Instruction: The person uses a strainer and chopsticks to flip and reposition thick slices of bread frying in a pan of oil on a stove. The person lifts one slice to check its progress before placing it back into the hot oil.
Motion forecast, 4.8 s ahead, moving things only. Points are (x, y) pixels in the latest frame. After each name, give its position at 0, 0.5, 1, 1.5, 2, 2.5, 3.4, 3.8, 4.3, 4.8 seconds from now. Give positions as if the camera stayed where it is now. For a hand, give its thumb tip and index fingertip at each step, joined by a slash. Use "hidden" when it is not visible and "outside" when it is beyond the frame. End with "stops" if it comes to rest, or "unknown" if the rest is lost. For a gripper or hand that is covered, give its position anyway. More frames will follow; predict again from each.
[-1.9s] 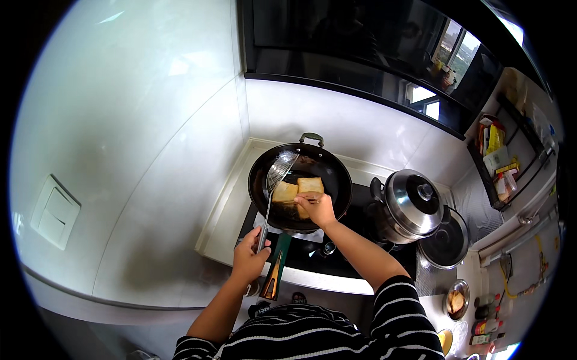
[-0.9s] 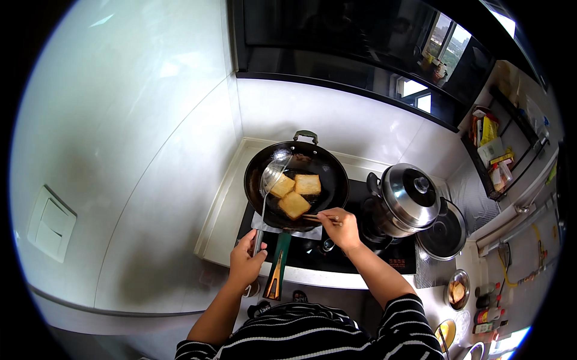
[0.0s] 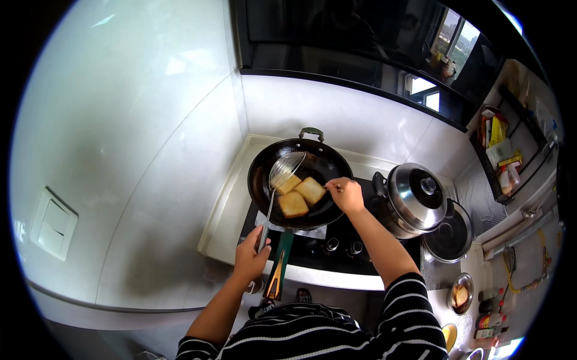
metal wire strainer: (283, 171) (295, 130) (275, 150) (289, 162) (314, 167) (285, 175) (292, 181) (304, 163) (282, 167) (268, 175)
pair of wooden chopsticks: (330, 186) (316, 214) (306, 197) (335, 202) (348, 208) (324, 214) (322, 209) (320, 181) (335, 195) (295, 215)
thick fried bread slice: (288, 184) (292, 181) (316, 185) (316, 185) (316, 185) (316, 185) (316, 185) (313, 188) (322, 197) (325, 190)
thick fried bread slice: (310, 190) (310, 197) (309, 194) (312, 198) (313, 205) (307, 204) (302, 200) stops
thick fried bread slice: (292, 204) (289, 205) (286, 194) (295, 189) stops
left hand: (267, 247)/(260, 225) (276, 209)/(271, 198) (266, 223)/(261, 221) (265, 205)/(261, 201) (282, 206)/(279, 200) (255, 236)/(252, 229) (261, 238)/(258, 230) (274, 218)/(272, 210) (252, 236)/(253, 225) (249, 248)/(250, 238)
right hand: (328, 185)/(331, 184) (321, 210)/(324, 208) (303, 194)/(304, 193) (342, 203)/(345, 202) (356, 210)/(358, 208) (326, 209)/(329, 210) (325, 201)/(327, 200) (317, 182)/(320, 178) (335, 195)/(337, 193) (295, 220)/(297, 215)

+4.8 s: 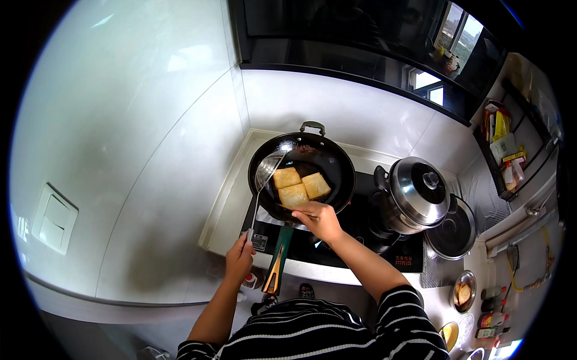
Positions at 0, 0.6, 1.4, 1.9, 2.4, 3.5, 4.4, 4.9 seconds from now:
metal wire strainer: (269, 169) (262, 169) (272, 156) (292, 160) (289, 162) (281, 159) (281, 163) (281, 165)
pair of wooden chopsticks: (295, 210) (292, 206) (297, 170) (342, 175) (332, 200) (306, 205) (340, 195) (338, 207)
thick fried bread slice: (316, 185) (316, 185) (316, 185) (316, 185) (309, 197) (305, 195) (314, 193) (302, 200)
thick fried bread slice: (287, 177) (287, 177) (294, 169) (301, 171) stops
left hand: (249, 243)/(250, 232) (250, 239)/(250, 230) (256, 234)/(255, 221) (265, 229)/(260, 217) (262, 228)/(258, 216) (258, 231)/(261, 223) stops
right hand: (295, 214)/(297, 209) (289, 210)/(290, 204) (292, 173)/(295, 169) (341, 174)/(343, 172) (332, 196)/(334, 196) (302, 206)/(304, 203) (344, 193)/(346, 191) (349, 199)/(350, 199)

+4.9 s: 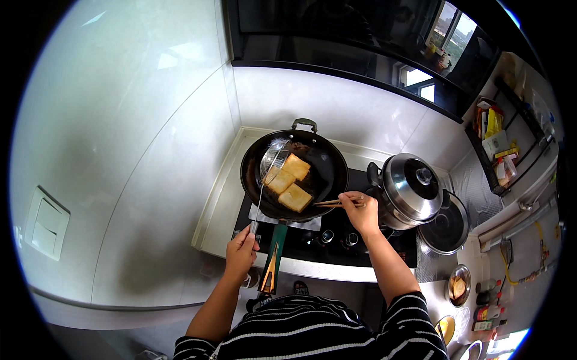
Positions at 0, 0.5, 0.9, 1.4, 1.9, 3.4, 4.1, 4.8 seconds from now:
pair of wooden chopsticks: (332, 203) (315, 183) (291, 168) (327, 174) (289, 185) (319, 190) (308, 190) (281, 199)
thick fried bread slice: (295, 198) (295, 198) (295, 198) (295, 198) (295, 198) (283, 194) (271, 188) (277, 184)
thick fried bread slice: (279, 180) (279, 180) (279, 180) (279, 180) (280, 177) (290, 171) stops
thick fried bread slice: (296, 167) (296, 167) (292, 161) (312, 178) stops
right hand: (343, 196)/(344, 195) (320, 183)/(322, 179) (290, 172)/(293, 169) (326, 170)/(330, 169) (287, 185)/(289, 183) (334, 175)/(333, 182) (324, 174)/(322, 182) (281, 207)/(284, 203)

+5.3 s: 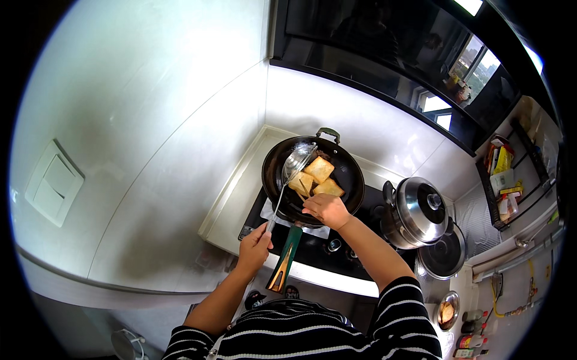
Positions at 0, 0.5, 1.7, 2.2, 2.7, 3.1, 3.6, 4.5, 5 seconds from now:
pair of wooden chopsticks: (307, 195) (300, 190) (305, 188) (306, 205) (341, 220) (348, 203) (347, 203) (342, 213) (342, 210)
thick fried bread slice: (300, 184) (303, 175) (285, 181) (286, 189) (341, 187) stops
thick fried bread slice: (328, 189) (328, 189) (328, 189) (328, 189) (321, 200) (322, 201) (321, 203) (314, 203) (314, 203)
right hand: (305, 210)/(309, 207) (298, 207)/(303, 203) (307, 201)/(309, 198) (317, 213)/(320, 209) (344, 228)/(348, 224) (354, 201)/(355, 200) (354, 202)/(356, 202) (343, 213)/(346, 211) (343, 207)/(345, 208)

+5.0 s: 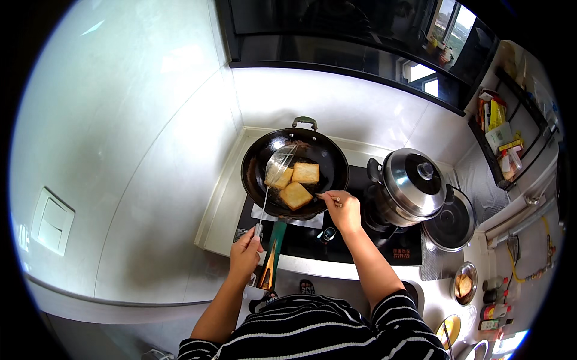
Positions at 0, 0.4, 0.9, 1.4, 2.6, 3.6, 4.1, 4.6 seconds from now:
metal wire strainer: (279, 165) (277, 166) (274, 167) (271, 168) (270, 165) (267, 162) (274, 160) (270, 164)
pair of wooden chopsticks: (325, 197) (313, 204) (302, 202) (321, 187) (324, 186) (298, 155) (303, 201) (327, 180)
thick fried bread slice: (279, 177) (279, 177) (279, 177) (279, 177) (279, 177) (292, 166) stops
thick fried bread slice: (306, 173) (306, 173) (306, 173) (306, 173) (307, 182) (311, 186) stops
thick fried bread slice: (295, 195) (295, 195) (287, 190) (286, 192) (286, 192) (286, 192) (283, 192) (271, 185)
right hand: (325, 194)/(328, 194) (320, 196)/(323, 197) (310, 196)/(311, 196) (325, 185)/(327, 183) (319, 184)/(321, 185) (306, 157)/(309, 154) (305, 201)/(309, 199) (327, 181)/(329, 178)

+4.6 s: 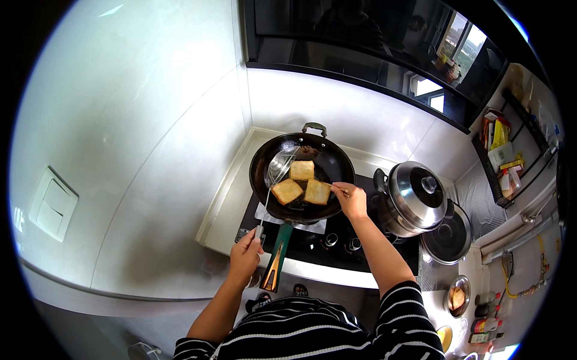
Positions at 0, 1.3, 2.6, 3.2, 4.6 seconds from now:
pair of wooden chopsticks: (334, 186) (331, 176) (331, 184) (304, 199) (337, 183)
thick fried bread slice: (302, 171) (311, 178) (309, 185) stops
thick fried bread slice: (317, 192) (301, 200) (301, 200) (287, 189) (284, 186)
right hand: (333, 188)/(335, 185) (326, 174)/(329, 175) (332, 184)/(334, 182) (304, 197)/(306, 195) (348, 176)/(349, 178)

